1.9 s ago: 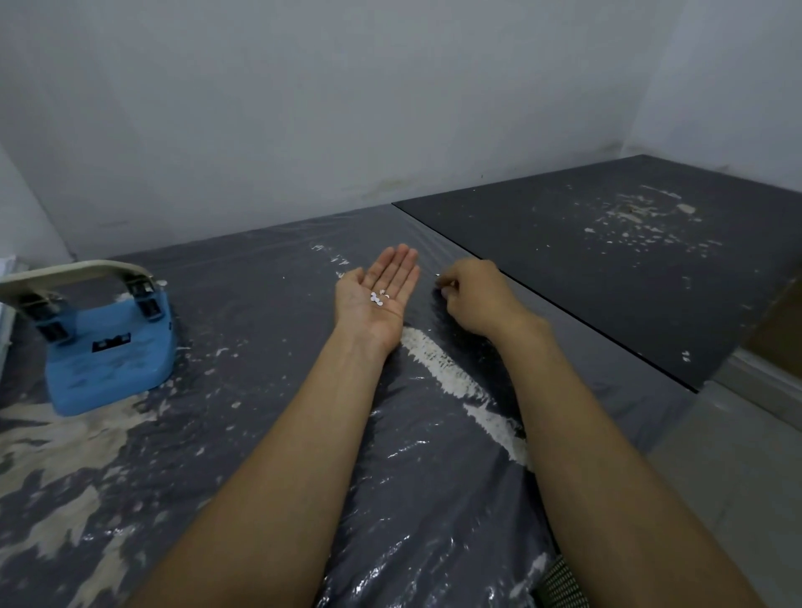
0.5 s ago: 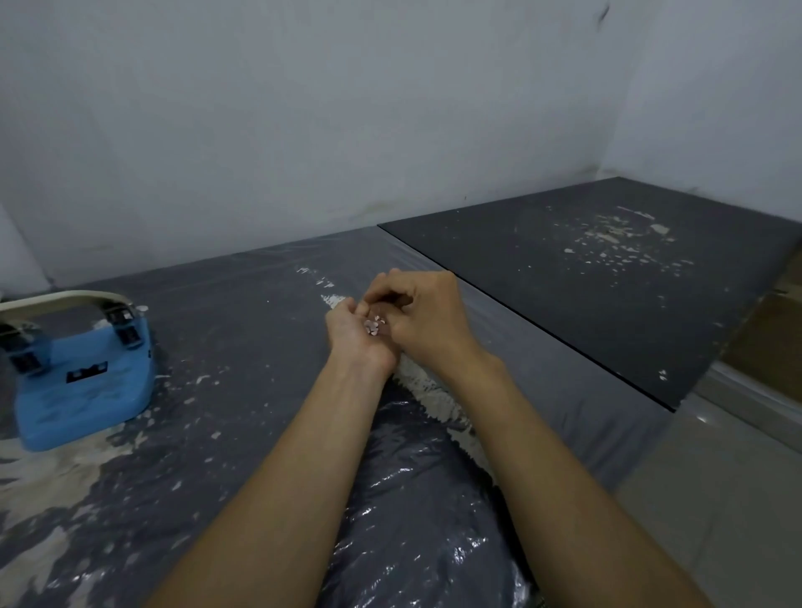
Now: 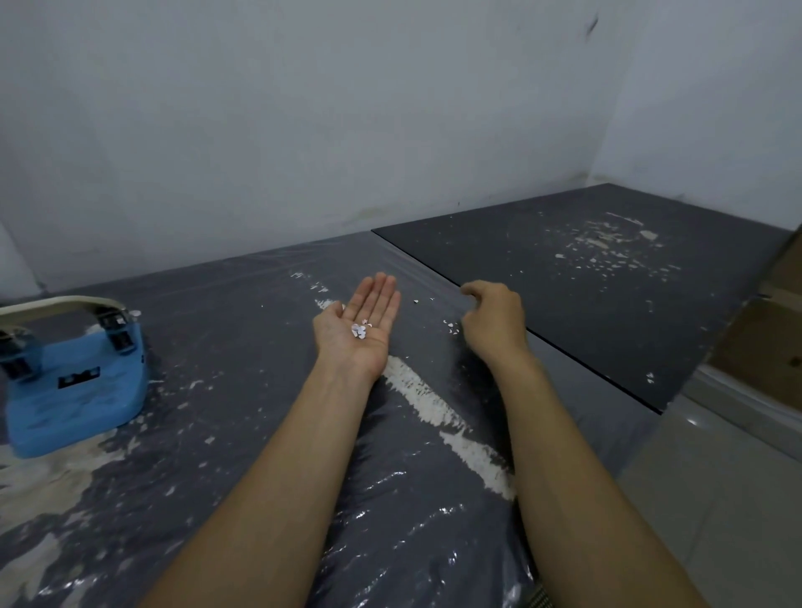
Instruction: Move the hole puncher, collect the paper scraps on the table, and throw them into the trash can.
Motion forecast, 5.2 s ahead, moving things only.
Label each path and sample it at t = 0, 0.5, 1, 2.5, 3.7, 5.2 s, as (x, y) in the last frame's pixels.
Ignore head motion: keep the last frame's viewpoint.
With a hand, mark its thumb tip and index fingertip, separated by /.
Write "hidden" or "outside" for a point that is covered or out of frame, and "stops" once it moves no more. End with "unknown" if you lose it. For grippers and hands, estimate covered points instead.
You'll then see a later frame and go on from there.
small white paper scraps: (360, 330) (362, 331) (366, 331) (365, 331) (384, 332) (363, 329)
left hand: (345, 304)/(381, 283) (348, 303)/(385, 284) (353, 305)/(389, 287) (354, 305)/(390, 288) (370, 305)/(407, 295) (343, 308)/(377, 288)
right hand: (481, 317)/(465, 288) (462, 314)/(442, 291) (476, 329)/(440, 318) (450, 333)/(431, 322) (412, 302)/(405, 292) (432, 316)/(399, 298)

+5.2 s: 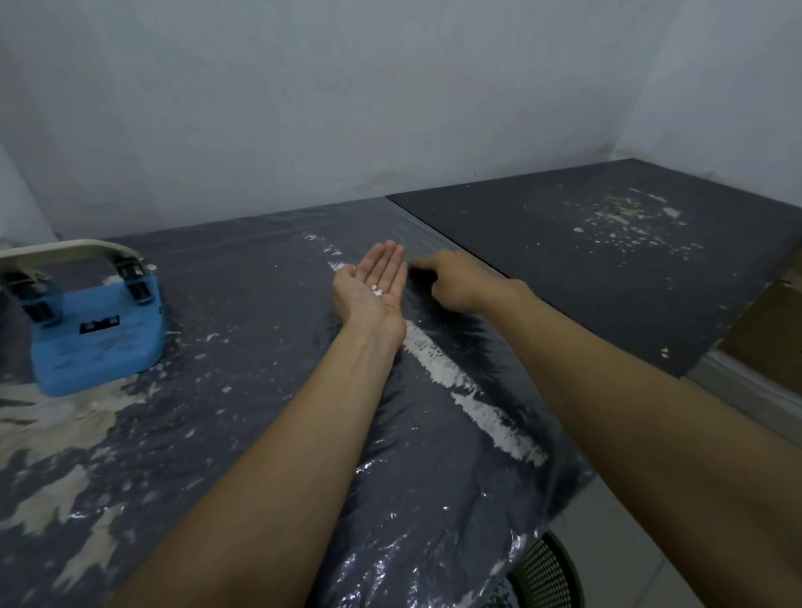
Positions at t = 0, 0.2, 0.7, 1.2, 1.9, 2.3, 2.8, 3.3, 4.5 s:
small white paper scraps: (377, 291) (381, 292) (384, 293) (377, 289) (377, 292) (378, 293) (384, 292) (383, 292) (403, 300)
left hand: (358, 268)/(392, 250) (361, 269)/(395, 250) (366, 268)/(404, 252) (360, 264)/(396, 247) (363, 265)/(400, 250) (362, 265)/(400, 251) (368, 266)/(406, 253) (369, 266)/(406, 253) (385, 272)/(428, 254)
right hand: (446, 282)/(414, 263) (470, 295)/(431, 280) (492, 314)/(457, 294) (472, 319)/(453, 294) (453, 333)/(430, 306) (461, 318)/(431, 316) (483, 304)/(458, 288) (449, 312)/(426, 315) (410, 293)/(409, 281)

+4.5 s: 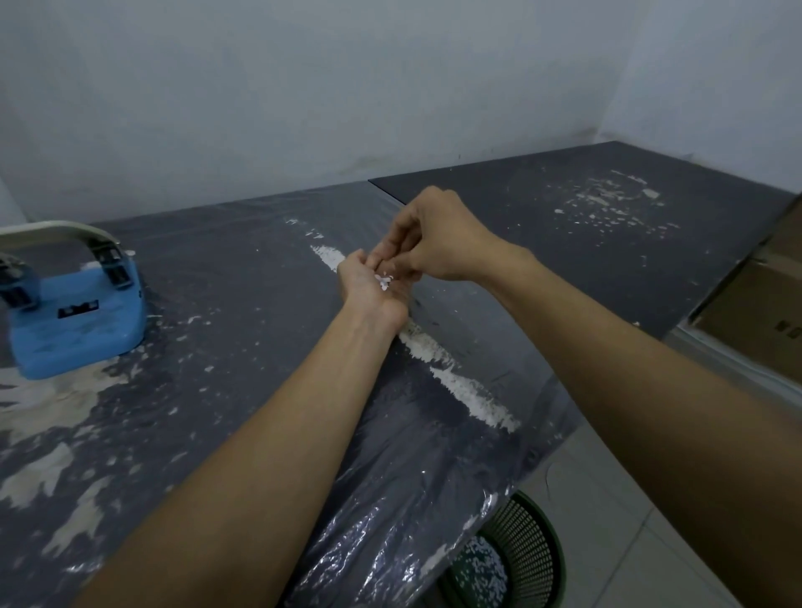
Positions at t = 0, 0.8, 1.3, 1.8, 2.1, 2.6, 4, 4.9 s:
small white paper scraps: (383, 281) (369, 276) (383, 280) (383, 283) (404, 290) (427, 298) (613, 534) (508, 529)
left hand: (366, 254)/(406, 234) (350, 253)/(385, 232) (368, 255)/(407, 240) (369, 255)/(406, 241) (390, 262)/(429, 248) (411, 264)/(444, 251) (598, 483)/(652, 480) (487, 484)/(520, 501)
right hand: (389, 273)/(388, 260) (483, 304)/(432, 287) (477, 304)/(447, 280) (465, 305)/(446, 311) (472, 305)/(460, 303) (439, 279)/(431, 270) (689, 503)/(670, 471) (541, 556)/(527, 525)

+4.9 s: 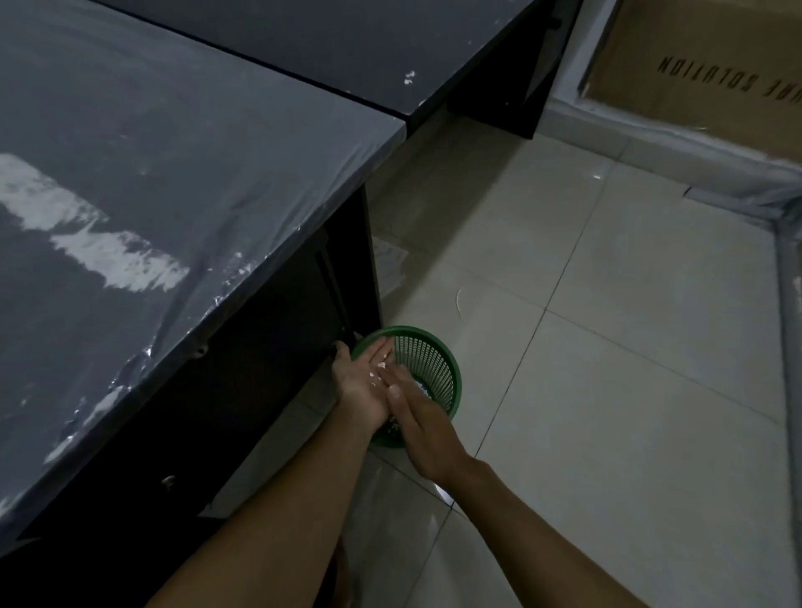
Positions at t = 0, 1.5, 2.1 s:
right hand: (392, 389)/(384, 364) (377, 390)/(368, 368) (368, 391)/(361, 362)

